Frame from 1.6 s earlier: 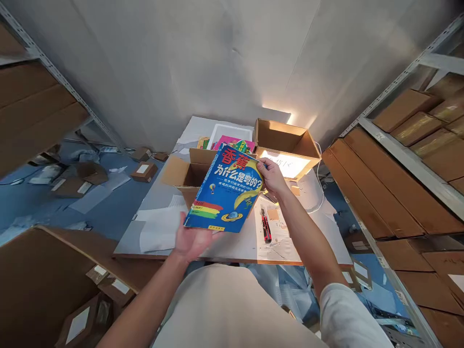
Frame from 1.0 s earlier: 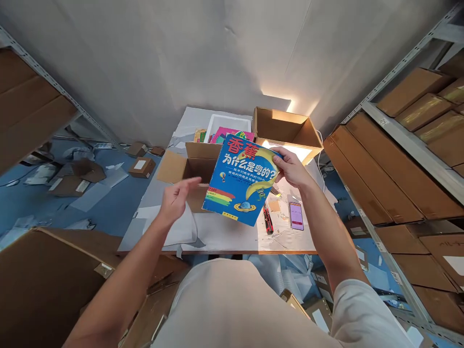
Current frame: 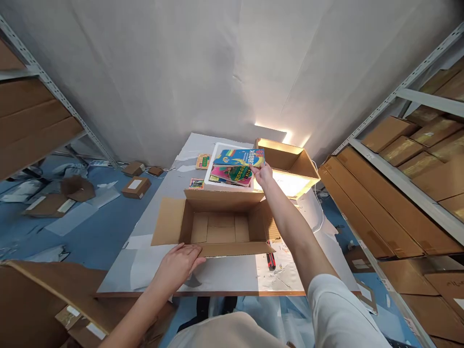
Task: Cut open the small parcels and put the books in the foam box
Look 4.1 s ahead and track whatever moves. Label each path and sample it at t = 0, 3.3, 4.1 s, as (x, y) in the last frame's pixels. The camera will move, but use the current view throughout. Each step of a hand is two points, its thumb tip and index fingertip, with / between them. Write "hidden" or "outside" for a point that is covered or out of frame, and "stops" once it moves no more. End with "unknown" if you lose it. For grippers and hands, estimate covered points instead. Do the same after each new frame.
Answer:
blue picture book with banana cover: (239, 158) hidden (238, 173)
open empty cardboard box: (220, 224) outside outside
white packing sheet: (190, 276) outside hidden
left hand: (204, 258)/(203, 254) outside (228, 267)/(220, 263)
right hand: (259, 164)/(259, 159) outside (308, 281)/(309, 277)

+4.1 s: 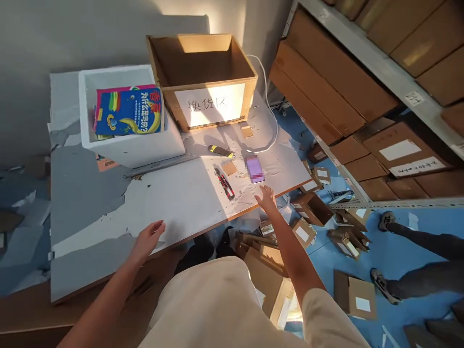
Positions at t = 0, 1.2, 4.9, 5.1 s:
left hand: (168, 225)/(167, 223) (44, 340)/(49, 329) outside outside
right hand: (259, 196)/(261, 191) (74, 280)/(64, 279) outside outside

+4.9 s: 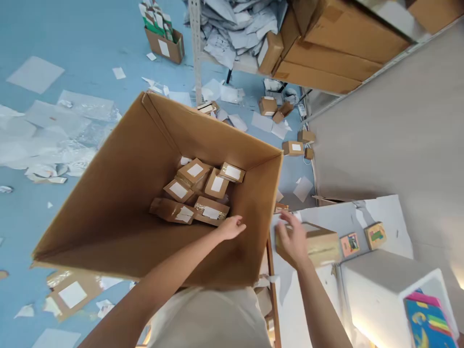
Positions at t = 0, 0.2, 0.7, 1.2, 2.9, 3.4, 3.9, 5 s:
taped parcel with large white label: (232, 172) (232, 172) (232, 171) (221, 189) (327, 286) stops
left hand: (247, 224)/(241, 219) (220, 188)/(215, 186) (224, 181)/(224, 174) (211, 188)/(207, 187) (325, 317)/(310, 282) (266, 272)/(259, 250) (178, 226)/(175, 215) (180, 216)/(175, 204)
right hand: (279, 222)/(278, 211) (229, 192)/(228, 189) (235, 181)/(241, 176) (229, 193)/(233, 192) (348, 296)/(346, 276) (302, 286)/(330, 271) (201, 219)/(202, 216) (224, 225)/(228, 222)

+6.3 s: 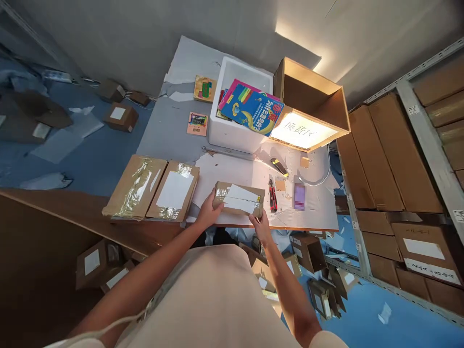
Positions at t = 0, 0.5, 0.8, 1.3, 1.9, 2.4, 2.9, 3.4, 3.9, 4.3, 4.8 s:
left hand: (224, 204)/(217, 188) (228, 210)/(212, 188) (224, 209)/(216, 194) (220, 198)/(218, 195) (222, 214)/(217, 205) (223, 201)/(219, 198) (219, 215)/(216, 198) (219, 196)/(217, 196) (212, 204)/(214, 197) (220, 209)/(217, 203) (227, 202)/(218, 194)
right hand: (251, 214)/(256, 204) (252, 219)/(260, 200) (254, 215)/(255, 199) (261, 204)/(256, 199) (256, 218)/(256, 204) (265, 200)/(259, 205) (262, 211)/(258, 200) (262, 199)/(258, 205) (262, 203)/(256, 199) (256, 213)/(253, 203) (272, 197)/(269, 196)

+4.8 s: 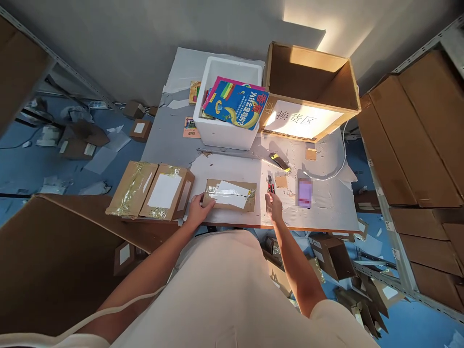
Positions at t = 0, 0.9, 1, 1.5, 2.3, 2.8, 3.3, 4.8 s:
small flat parcel with white labels: (230, 195) (231, 192) (230, 190) (231, 191) (230, 190) (232, 191) (233, 189) (234, 184)
red and black utility knife: (270, 187) (226, 192) (224, 192) (224, 191) (276, 199) (269, 196) (271, 201) (259, 203)
left hand: (214, 201)/(208, 193) (220, 211)/(225, 201) (219, 211)/(225, 201) (218, 206)/(225, 202) (226, 210)/(223, 189) (229, 207)/(225, 180) (231, 204)/(225, 179) (225, 178)/(220, 167)
right hand: (267, 195)/(265, 194) (233, 200)/(220, 191) (236, 198)/(219, 190) (239, 199)/(220, 190) (282, 207)/(280, 195) (271, 204)/(268, 192) (271, 206)/(264, 195) (262, 201)/(257, 202)

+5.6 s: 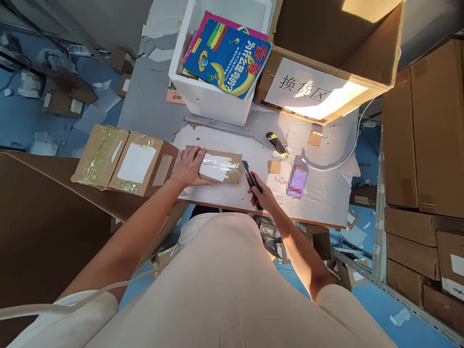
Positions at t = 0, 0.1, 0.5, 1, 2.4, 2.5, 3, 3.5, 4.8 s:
red and black utility knife: (252, 185) (253, 186) (254, 183) (249, 183) (246, 177) (246, 179) (242, 192) (246, 172) (276, 199)
left hand: (212, 183)/(206, 150) (212, 184)/(205, 150) (213, 181)/(205, 148) (212, 181)/(206, 149) (190, 171)/(196, 171) (192, 174)/(195, 171) (193, 186)/(196, 179) (195, 182)/(194, 171) (198, 185)/(203, 181)
right hand: (252, 188)/(255, 173) (253, 189)/(255, 174) (253, 185)/(253, 170) (250, 193)/(249, 177) (239, 178)/(244, 179) (238, 180)/(243, 180) (235, 196)/(240, 193) (239, 177)/(244, 180) (274, 202)/(259, 189)

